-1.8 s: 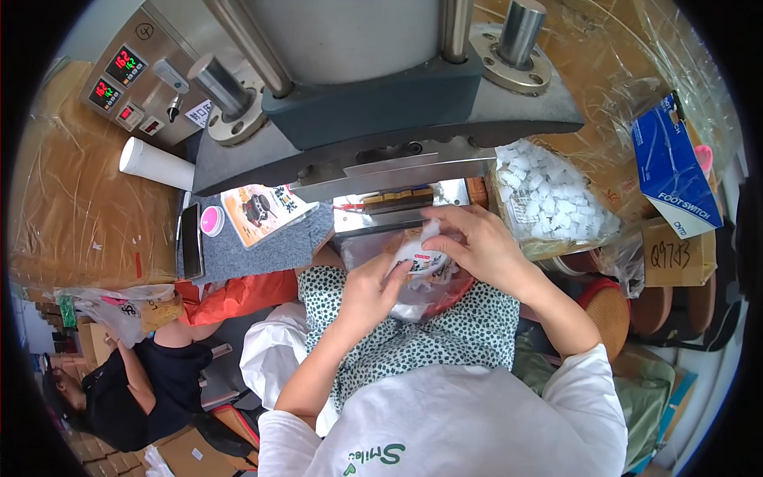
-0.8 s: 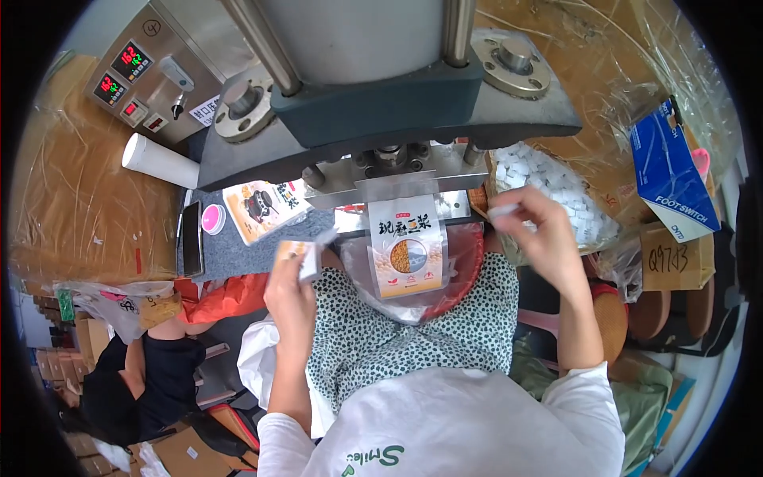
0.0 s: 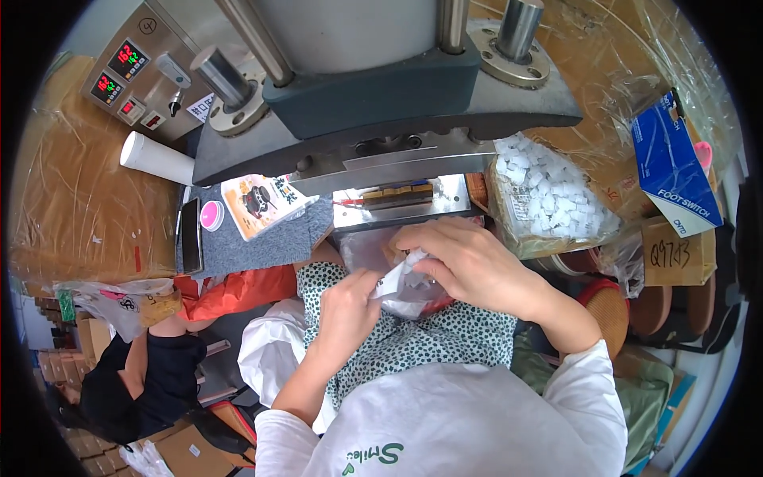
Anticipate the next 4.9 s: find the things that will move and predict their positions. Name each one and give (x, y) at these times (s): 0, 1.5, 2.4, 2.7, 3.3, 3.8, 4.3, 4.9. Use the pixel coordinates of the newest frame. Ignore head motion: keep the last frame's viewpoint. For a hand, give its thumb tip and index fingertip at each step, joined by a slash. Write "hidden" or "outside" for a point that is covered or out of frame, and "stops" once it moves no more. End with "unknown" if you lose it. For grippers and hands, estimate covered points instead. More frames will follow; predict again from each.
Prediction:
printed soy milk pouch: (395, 277) (379, 273) (400, 246) hidden hidden hidden hidden hidden
printed soy milk pouch: (265, 200) (265, 200) (291, 234) (330, 261) (403, 249) (406, 241) hidden hidden
printed soy milk pouch: hidden hidden (262, 201) (262, 201) (262, 201) (295, 219) (378, 277) (403, 248)
left hand: (379, 290)/(382, 276) (361, 289)/(365, 276) (312, 254)/(300, 233) (326, 281)/(328, 263) (390, 228)/(399, 233) (327, 246)/(306, 216) (359, 290)/(365, 272) (372, 219)/(376, 219)
right hand: (420, 264)/(408, 237) (405, 255)/(399, 236) (516, 197)/(518, 184) (421, 249)/(412, 231) (467, 219)/(469, 199) (512, 196)/(506, 174) (397, 266)/(395, 249) (514, 184)/(512, 168)

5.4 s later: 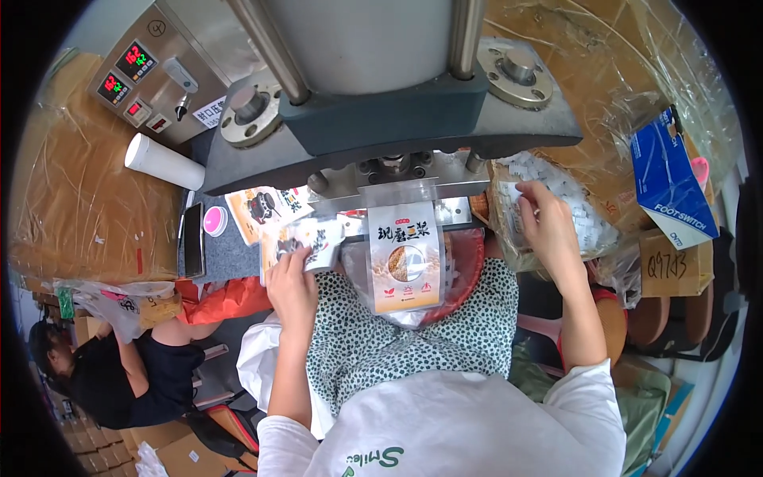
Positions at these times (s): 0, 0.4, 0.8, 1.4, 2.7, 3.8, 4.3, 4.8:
printed soy milk pouch: (300, 247) (355, 278) (404, 276) (407, 256) hidden hidden hidden hidden
printed soy milk pouch: (266, 207) (266, 207) (266, 207) (286, 224) (406, 259) hidden hidden hidden
printed soy milk pouch: hidden hidden hidden (254, 212) (254, 212) (373, 277) (409, 256) (407, 251)
printed soy milk pouch: hidden hidden hidden hidden hidden (265, 209) (265, 209) (300, 244)
white plastic spout: hidden (411, 253) (404, 211) hidden hidden hidden hidden hidden
left hand: (303, 270)/(304, 252) (338, 294)/(342, 276) (397, 265)/(400, 268) (330, 251)/(306, 221) (397, 236)/(407, 244) (347, 291)/(350, 277) (390, 232)/(400, 243) (314, 266)/(308, 242)
right hand: (523, 203)/(522, 190) (418, 260)/(403, 249) (444, 240)/(436, 213) (511, 212)/(512, 198) (502, 224)/(503, 203) (412, 264)/(402, 249) (495, 224)/(491, 202) (516, 208)/(515, 197)

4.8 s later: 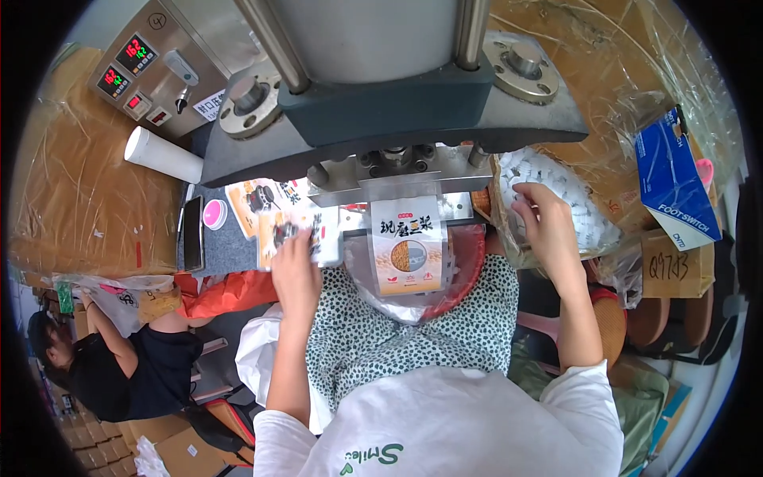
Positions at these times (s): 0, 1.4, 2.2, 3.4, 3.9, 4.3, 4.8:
printed soy milk pouch: (299, 238) (404, 250) hidden hidden hidden hidden hidden
printed soy milk pouch: (265, 198) (302, 240) (407, 270) hidden hidden hidden hidden
printed soy milk pouch: hidden (267, 201) (267, 201) (349, 265) (415, 267) (420, 264) (423, 268)
white plastic spout: hidden (517, 206) (408, 204) hidden hidden hidden hidden
white plastic spout: hidden hidden hidden (453, 232) (435, 241) (437, 239) (436, 246)
left hand: (313, 260)/(307, 237) (316, 258)/(311, 236) (402, 254)/(405, 257) (332, 283)/(337, 262) (394, 278)/(396, 268) (405, 276)/(403, 267) (409, 278)/(405, 272)
right hand: (518, 204)/(516, 193) (521, 209)/(521, 195) (448, 234)/(447, 208) (467, 238)/(462, 222) (440, 245)/(432, 235) (443, 242)/(442, 233) (444, 247)/(443, 233)

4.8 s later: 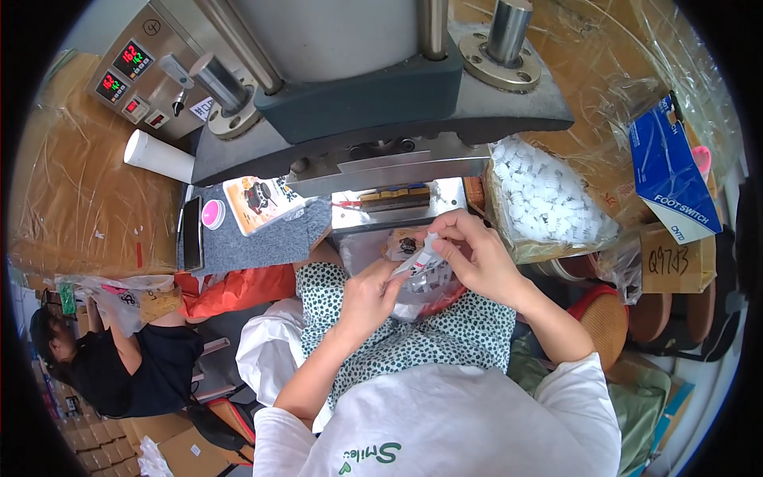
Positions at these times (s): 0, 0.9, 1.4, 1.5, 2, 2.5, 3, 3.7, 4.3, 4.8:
printed soy milk pouch: (415, 264) (404, 249) (400, 246) (400, 246) hidden hidden hidden hidden hidden hidden
printed soy milk pouch: (262, 200) (262, 200) (294, 245) (314, 258) (398, 274) (401, 244) (401, 244) hidden hidden hidden
printed soy milk pouch: hidden hidden (264, 201) (264, 201) (264, 201) (257, 203) (300, 231) (384, 270) (401, 244) (401, 244)
printed soy milk pouch: hidden hidden hidden hidden hidden hidden (259, 198) (259, 198) (259, 198) (317, 267)
white plastic spout: hidden hidden (507, 202) (442, 234) (403, 213) hidden hidden hidden hidden hidden
left hand: (404, 274)/(400, 268) (386, 224)/(389, 226) (303, 264)/(302, 251) (312, 272)/(315, 257) (389, 262)/(390, 261) (315, 211)/(282, 192) (306, 256)/(304, 230) (361, 284)/(370, 270) (328, 207)/(309, 194) (315, 283)/(321, 263)
right hand: (439, 243)/(437, 229) (516, 215)/(513, 201) (496, 213)/(496, 200) (446, 238)/(448, 222) (421, 235)/(426, 193) (509, 206)/(505, 186) (513, 203)/(512, 189) (412, 255)/(404, 234) (508, 206)/(499, 189) (405, 256)/(402, 237)

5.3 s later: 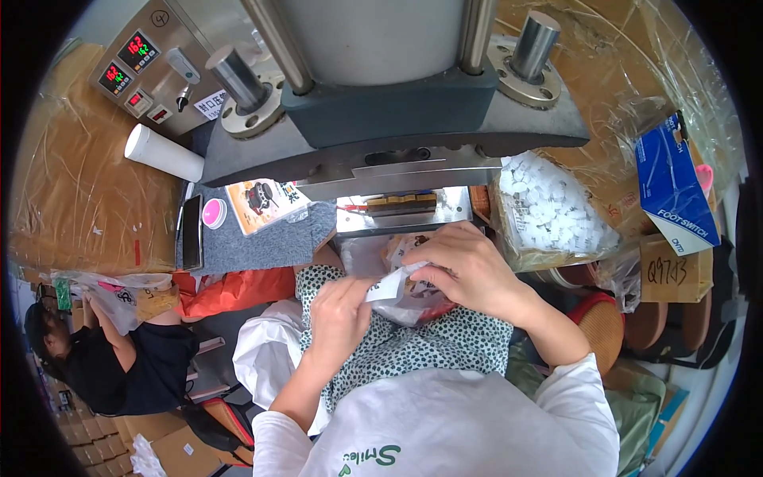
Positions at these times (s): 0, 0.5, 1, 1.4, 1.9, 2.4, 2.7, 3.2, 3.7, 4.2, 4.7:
printed soy milk pouch: (389, 284) (408, 256) (411, 250) (411, 250) hidden hidden hidden hidden hidden hidden hidden
printed soy milk pouch: (267, 200) (267, 200) (292, 222) (300, 244) (399, 277) (409, 255) (408, 247) (408, 247) hidden hidden hidden
printed soy milk pouch: hidden hidden (265, 201) (265, 201) (265, 201) (265, 201) (269, 207) (335, 268) (404, 269) (409, 241) (409, 241)
printed soy milk pouch: hidden hidden hidden hidden hidden hidden hidden (269, 200) (269, 200) (274, 208) (331, 271)
white plastic spout: hidden hidden hidden (510, 205) (421, 261) (414, 239) (410, 226) (403, 202) hidden hidden hidden
white plastic spout: hidden hidden hidden hidden hidden hidden hidden hidden (406, 205) (417, 203) (428, 202)
left hand: (364, 295)/(371, 280) (396, 230)/(406, 240) (323, 249)/(310, 219) (309, 266)/(311, 250) (381, 289)/(388, 276) (394, 223)/(404, 229) (328, 232)/(301, 205) (329, 289)/(335, 269) (396, 252)/(401, 257) (332, 235)/(302, 204) (325, 290)/(331, 268)
right hand: (418, 276)/(410, 257) (502, 211)/(503, 192) (512, 203)/(508, 179) (505, 216)/(503, 202) (424, 271)/(413, 248) (507, 204)/(506, 190) (515, 206)/(509, 187) (406, 260)/(397, 247) (445, 237)/(445, 207) (516, 216)/(508, 198) (417, 261)/(412, 244)

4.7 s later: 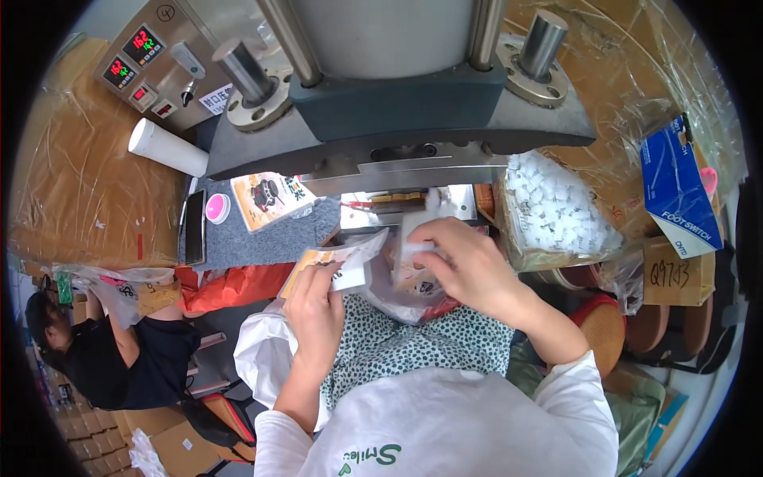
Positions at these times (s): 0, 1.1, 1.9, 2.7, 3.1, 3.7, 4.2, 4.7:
printed soy milk pouch: (334, 267) (406, 250) hidden hidden hidden hidden hidden hidden
printed soy milk pouch: (272, 196) (258, 202) (310, 262) (407, 252) (408, 249) hidden hidden hidden
printed soy milk pouch: hidden hidden (277, 204) (277, 204) (306, 224) (376, 274) (402, 276) (421, 272)
white plastic spout: hidden (538, 228) (506, 221) hidden hidden hidden hidden hidden
left hand: (327, 287)/(334, 264) (308, 185)/(296, 167) (312, 282)/(317, 262) (399, 222)/(411, 231) (334, 249)/(315, 219) (351, 294)/(362, 271) (378, 288)/(386, 271) (401, 287)/(402, 279)
right hand: (421, 259)/(416, 241) (542, 233)/(544, 219) (507, 228)/(503, 214) (500, 226)/(495, 206) (521, 217)/(517, 202) (423, 269)/(415, 256) (442, 273)/(428, 255) (440, 261)/(432, 229)

